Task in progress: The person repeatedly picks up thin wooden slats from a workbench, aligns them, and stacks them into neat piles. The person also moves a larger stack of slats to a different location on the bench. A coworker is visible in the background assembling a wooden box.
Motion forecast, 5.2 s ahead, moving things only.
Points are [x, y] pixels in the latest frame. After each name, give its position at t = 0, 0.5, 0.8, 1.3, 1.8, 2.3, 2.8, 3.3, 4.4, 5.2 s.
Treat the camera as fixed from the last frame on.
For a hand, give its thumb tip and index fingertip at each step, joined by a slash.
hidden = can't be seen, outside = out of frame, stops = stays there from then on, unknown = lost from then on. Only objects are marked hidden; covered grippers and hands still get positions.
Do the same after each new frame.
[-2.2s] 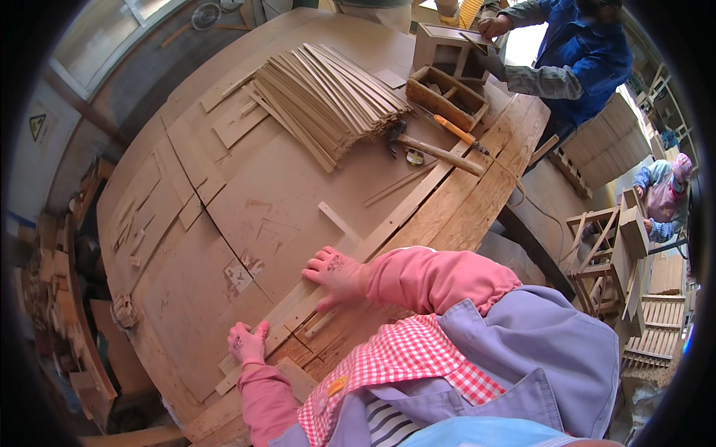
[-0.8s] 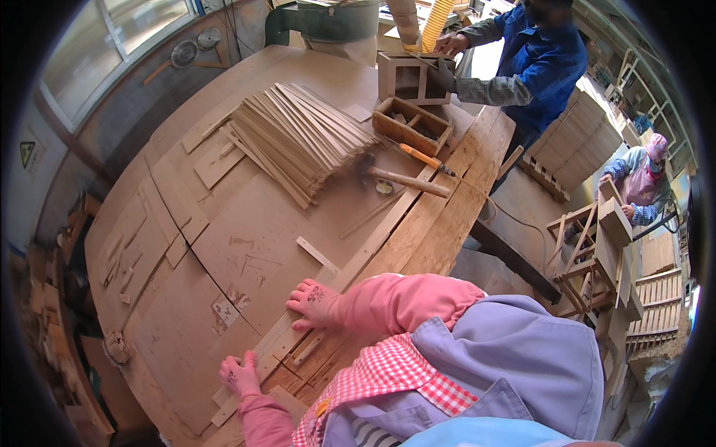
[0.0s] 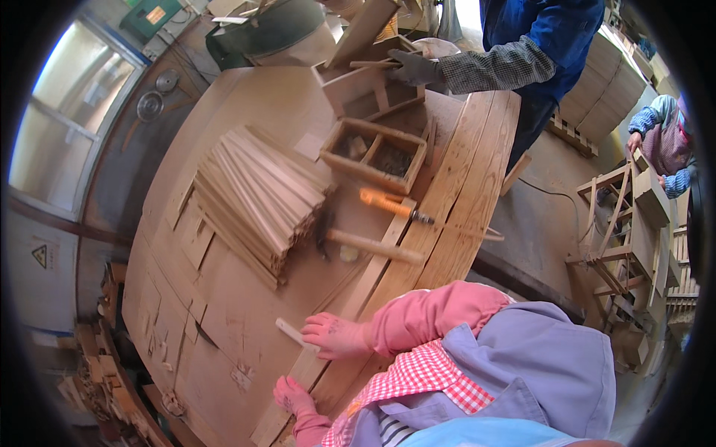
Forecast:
bundle of thin wooden slats: [300, 370] [301, 375] [299, 379] [302, 380] [305, 376] [304, 371] [304, 372] [304, 371] [302, 366] [279, 398]
left hand: [289, 379]/[284, 378] [289, 385]/[283, 386] [289, 391]/[281, 391] [286, 396]/[278, 394] [287, 393]/[279, 392] [290, 386]/[283, 387] [290, 388]/[282, 389] [290, 387]/[282, 388] [300, 374]/[289, 373] [295, 358]/[291, 357]
right hand: [322, 355]/[305, 339] [343, 355]/[339, 347] [345, 362]/[340, 354] [346, 359]/[340, 352] [347, 354]/[340, 348] [347, 350]/[337, 344] [347, 352]/[339, 345] [347, 350]/[337, 343] [343, 336]/[332, 322] [284, 380]/[278, 364]

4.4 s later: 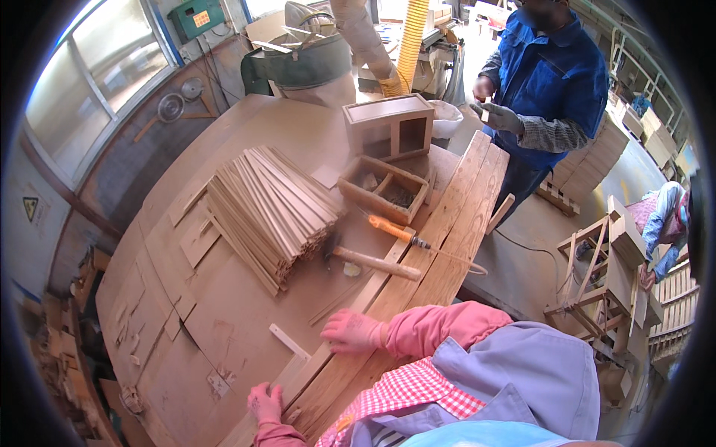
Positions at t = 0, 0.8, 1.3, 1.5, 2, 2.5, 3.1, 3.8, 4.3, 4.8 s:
bundle of thin wooden slats: [286, 378] [255, 410] [277, 396] [271, 399] [262, 408] [263, 407] [263, 404] [262, 401] [261, 405] [268, 399]
left hand: [280, 389]/[268, 387] [278, 372]/[273, 371] [273, 398]/[262, 393] [278, 394]/[267, 391] [242, 406]/[233, 403] [224, 433]/[219, 441] [229, 432]/[216, 436] [234, 434]/[222, 435] [235, 436]/[219, 438] [234, 430]/[221, 433]
right hand: [335, 349]/[325, 335] [267, 389]/[261, 372] [282, 381]/[283, 376] [279, 379]/[277, 370] [274, 393]/[273, 385] [270, 396]/[271, 390] [274, 399]/[267, 391] [276, 399]/[268, 390] [276, 401]/[267, 390] [276, 390]/[272, 381]

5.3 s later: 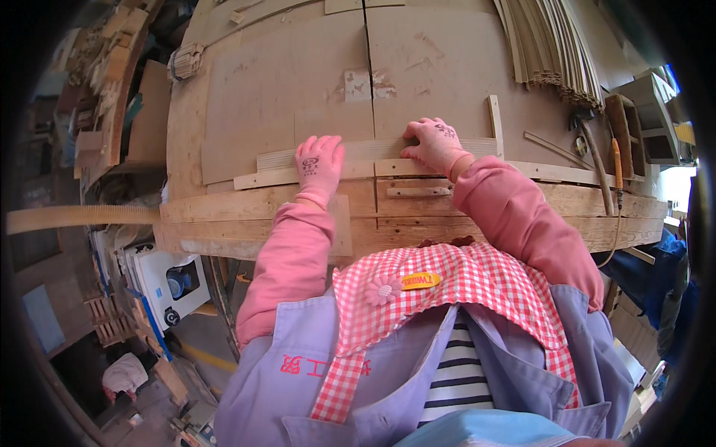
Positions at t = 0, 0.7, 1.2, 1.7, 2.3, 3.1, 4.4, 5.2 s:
bundle of thin wooden slats: [369, 150] [374, 136] [374, 132] [375, 127] [377, 120] [374, 125] [332, 137] [316, 135]
bundle of thin wooden slats: hidden hidden hidden hidden hidden hidden [441, 137] [432, 122]
left hand: [341, 148]/[337, 140] [339, 127]/[336, 129] [338, 123]/[335, 124] [339, 117]/[337, 119] [340, 111]/[337, 112] [335, 116]/[332, 116] [352, 128]/[344, 123] [343, 125]/[336, 122]
right hand: [406, 152]/[409, 138] [400, 164]/[408, 124] [400, 158]/[408, 120] [400, 152]/[409, 116] [400, 146]/[409, 111] [396, 152]/[405, 116] [493, 146]/[505, 152] [485, 139]/[464, 107]

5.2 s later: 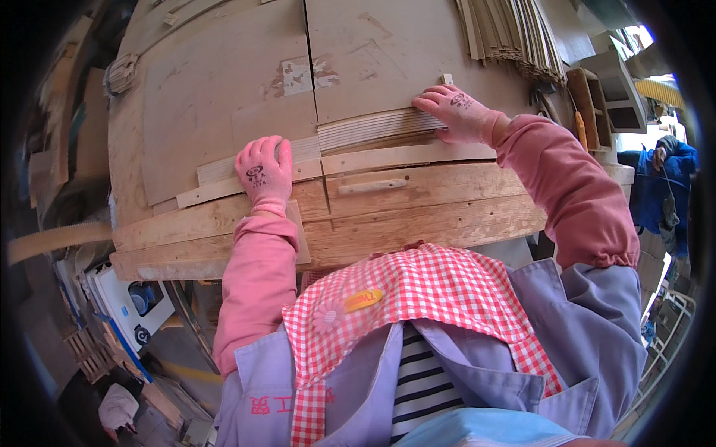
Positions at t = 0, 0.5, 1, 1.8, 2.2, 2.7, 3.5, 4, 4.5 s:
bundle of thin wooden slats: [260, 161] [257, 161] [257, 158] [258, 156] [260, 154] [263, 153] [246, 152] [327, 128] [380, 125]
bundle of thin wooden slats: [383, 126] [381, 127] [381, 127] [522, 177] [528, 180] [536, 169] stops
left hand: [286, 144]/[278, 141] [282, 142]/[276, 141] [281, 141]/[276, 139] [275, 142]/[270, 137] [279, 151]/[272, 135] [284, 154]/[279, 136] [274, 147]/[267, 131] [302, 143]/[295, 122] [363, 130]/[355, 119]
right hand: [441, 134]/[416, 102] [431, 136]/[412, 108] [431, 132]/[414, 103] [510, 224]/[533, 210] [510, 224]/[533, 214] [490, 181]/[511, 161] [305, 140]/[298, 118] [382, 127]/[362, 107] [397, 123]/[395, 111]

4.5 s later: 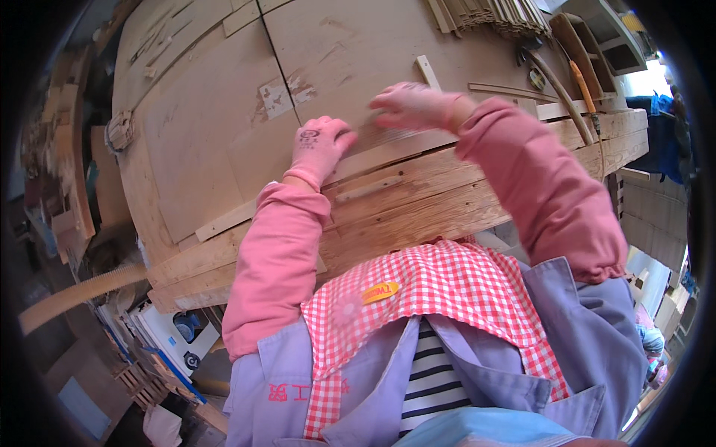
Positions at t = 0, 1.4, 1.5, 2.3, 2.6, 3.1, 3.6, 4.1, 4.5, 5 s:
left hand: [352, 139]/[343, 130] [304, 158]/[290, 156] [309, 158]/[291, 156] [330, 150]/[310, 146] [309, 151]/[308, 137] [275, 164]/[266, 150] [293, 223]/[269, 208] [299, 220]/[274, 207] stops
right hand: [381, 125]/[378, 113] [342, 153]/[351, 142] [342, 154]/[350, 142] [339, 138]/[336, 130] [331, 140]/[337, 137] [343, 150]/[344, 130] [340, 147]/[342, 127] stops

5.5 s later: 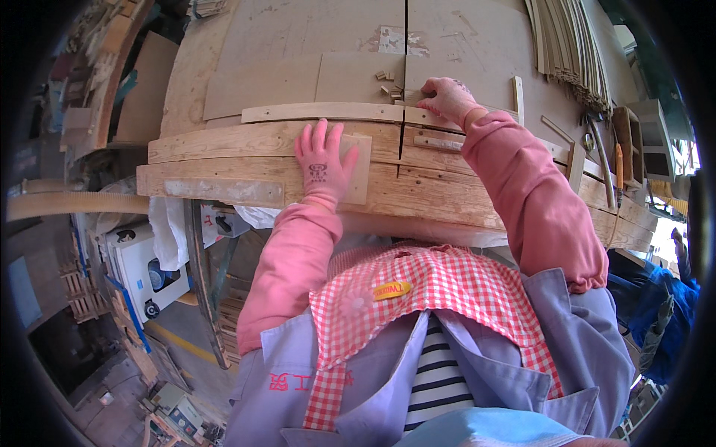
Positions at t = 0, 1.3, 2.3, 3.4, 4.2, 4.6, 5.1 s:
bundle of thin wooden slats: [461, 111] [467, 112] [463, 115] [477, 114] [469, 111] [445, 107] [436, 93]
small wood offcuts: [393, 93] [398, 95] [288, 79] hidden hidden hidden hidden
right hand: [419, 106]/[425, 96] [420, 111]/[425, 98] [436, 118]/[438, 103] [455, 121]/[455, 105] [432, 114]/[429, 97] [459, 101]/[456, 89] [469, 112]/[463, 89]

